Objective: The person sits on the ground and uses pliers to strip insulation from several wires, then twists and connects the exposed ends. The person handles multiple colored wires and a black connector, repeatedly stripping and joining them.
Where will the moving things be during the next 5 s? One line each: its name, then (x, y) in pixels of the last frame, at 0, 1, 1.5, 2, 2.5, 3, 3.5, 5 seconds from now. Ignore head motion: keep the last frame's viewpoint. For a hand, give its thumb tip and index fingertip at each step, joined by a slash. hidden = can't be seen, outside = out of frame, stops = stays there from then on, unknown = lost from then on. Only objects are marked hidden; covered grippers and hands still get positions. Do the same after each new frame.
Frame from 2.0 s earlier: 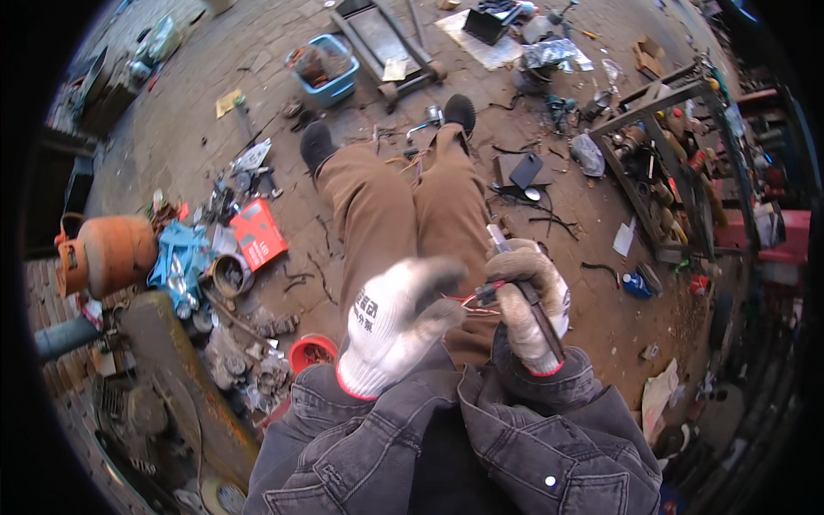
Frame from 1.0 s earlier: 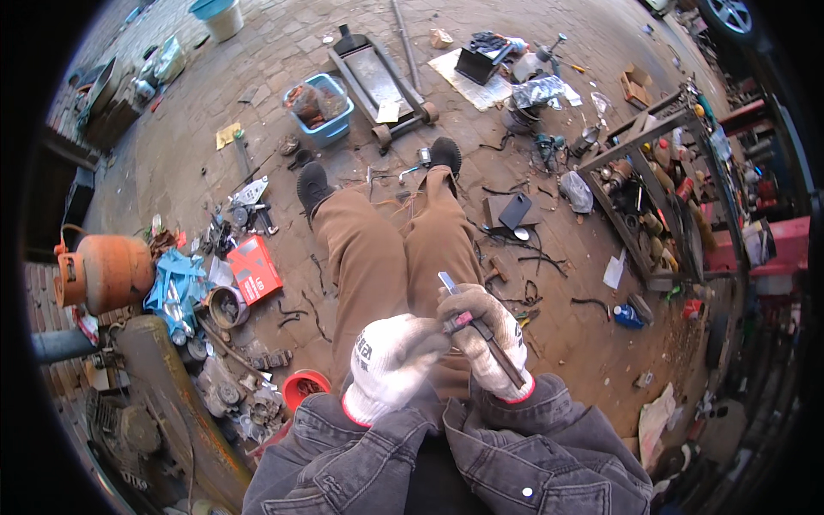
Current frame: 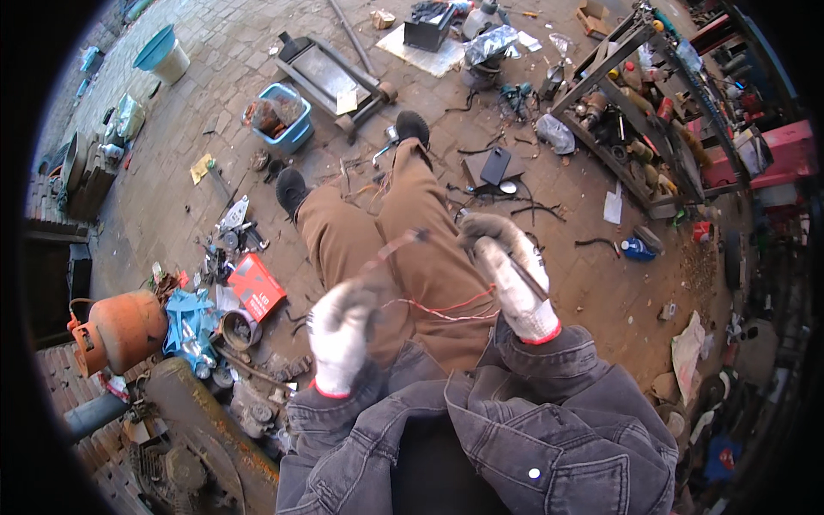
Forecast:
slim utility knife: (518, 269) (452, 322) (456, 320) (451, 293) (466, 291) (468, 295) (451, 287) (513, 288)
red and white wire harness with small connectors: (435, 309) (420, 295) (385, 290) (387, 305) (400, 303) (399, 301) (410, 270) (432, 310)
left hand: (367, 302)/(373, 285) (396, 271)/(405, 270) (345, 252)/(360, 246) (330, 280)/(360, 312) (400, 304)/(398, 274) (412, 302)/(412, 277) (427, 305)/(421, 294) (375, 284)/(364, 278)
right hand: (483, 246)/(471, 223) (441, 310)/(441, 300) (429, 311)/(426, 293) (420, 314)/(416, 281) (429, 303)/(429, 276) (432, 298)/(430, 271) (425, 290)/(425, 260) (485, 271)/(486, 247)

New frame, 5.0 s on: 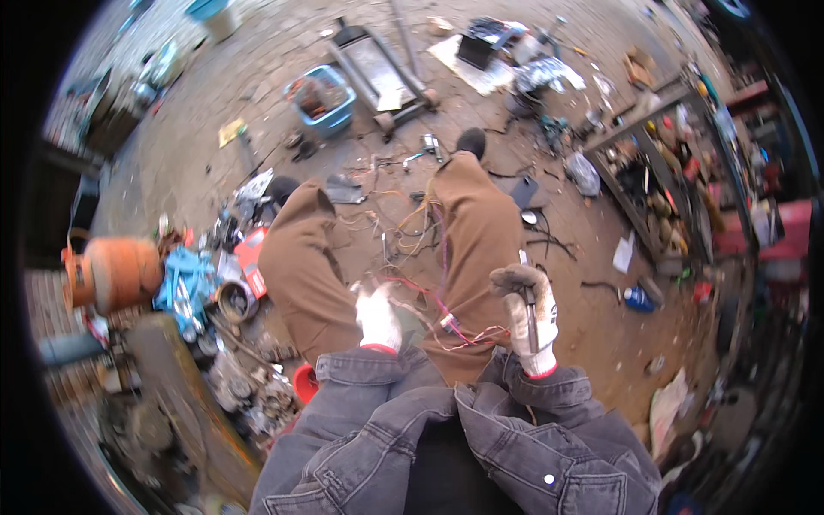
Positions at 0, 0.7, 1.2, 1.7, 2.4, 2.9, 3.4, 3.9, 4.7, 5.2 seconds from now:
slim utility knife: (530, 315) (557, 318) hidden hidden (583, 288) (568, 288) (457, 264) (486, 347) (519, 266) (566, 218)
red and white wire harness with small connectors: (440, 322) (427, 330) (417, 332) (449, 319) (464, 318) stops
black module with multicolored wires: (406, 225) (406, 225) (406, 225) (406, 225) (406, 225) (373, 213) (355, 259) (325, 265) (251, 222) (437, 230)
left hand: (390, 286)/(380, 278) (349, 248)/(345, 236) (357, 267)/(354, 259) (370, 276)/(364, 261) (444, 244)/(437, 249) (426, 236)/(418, 238) (463, 351)/(469, 338) (400, 260)/(408, 249) (356, 235)/(338, 196) (392, 274)/(395, 253)
right hand: (508, 295)/(512, 272) (549, 301)/(545, 297) (487, 310)/(488, 313) (532, 306)/(533, 302) (576, 266)/(578, 255) (549, 257)/(546, 248) (424, 267)/(426, 260) (440, 347)/(429, 327) (476, 263)/(485, 232) (530, 170)/(525, 151)

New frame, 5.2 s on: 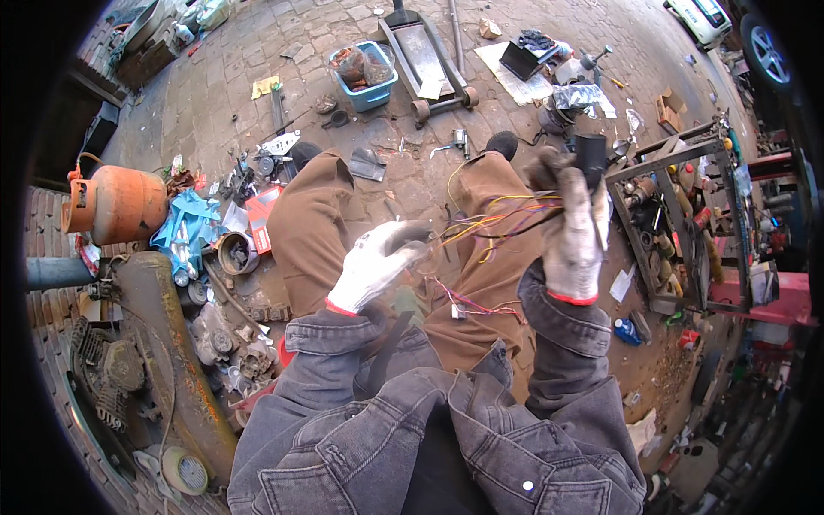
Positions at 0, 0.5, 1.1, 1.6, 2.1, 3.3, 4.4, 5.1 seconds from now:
black module with multicolored wires: (582, 167) (621, 197) (617, 215) (643, 207) (669, 258) (660, 325) (658, 319) (651, 322)
left hand: (415, 249)/(421, 230) (445, 260)/(447, 237) (423, 224)/(425, 211) (365, 209)/(365, 196) (396, 294)/(409, 270) (419, 220)/(419, 209) (399, 221)/(385, 196) (531, 289)/(548, 280)
right hand: (572, 176)/(568, 159) (630, 203)/(615, 189) (631, 225)/(609, 198) (655, 222)/(628, 188) (696, 270)/(666, 246) (679, 332)/(661, 319) (678, 328)/(660, 302) (665, 341)/(649, 304)

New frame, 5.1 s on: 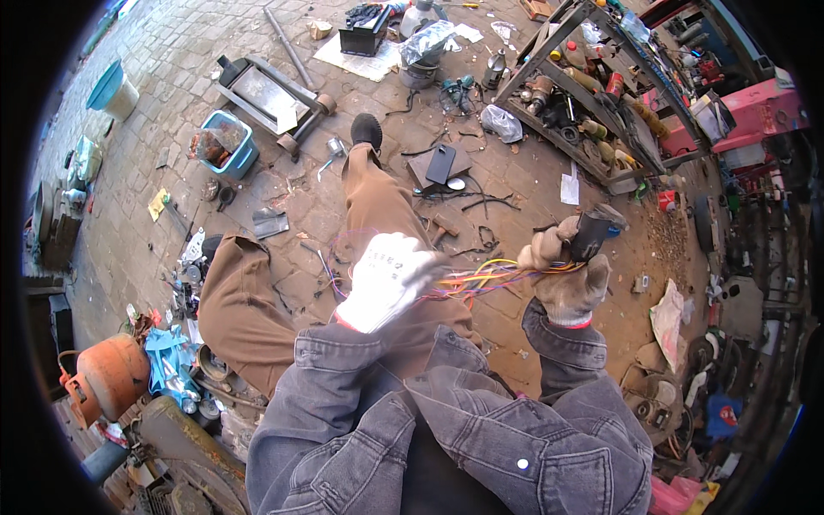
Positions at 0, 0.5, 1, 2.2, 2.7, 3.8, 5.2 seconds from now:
slim utility knife: hidden (577, 278) (512, 233) (489, 259) hidden hidden hidden
black module with multicolored wires: (586, 239) (550, 251) (483, 165) (464, 222) (491, 211) (427, 216) (423, 260)
left hand: (431, 275)/(442, 258) (368, 247)/(368, 223) (368, 277)/(370, 262) (255, 254)/(251, 234) (358, 362)/(357, 283) (410, 308)/(407, 297) (424, 333)/(422, 300)
right hand: (606, 262)/(566, 228) (558, 280)/(545, 223) (483, 225)/(492, 192) (449, 241)/(435, 208) (497, 234)/(462, 204) (453, 232)/(423, 205) (424, 246)/(408, 244)

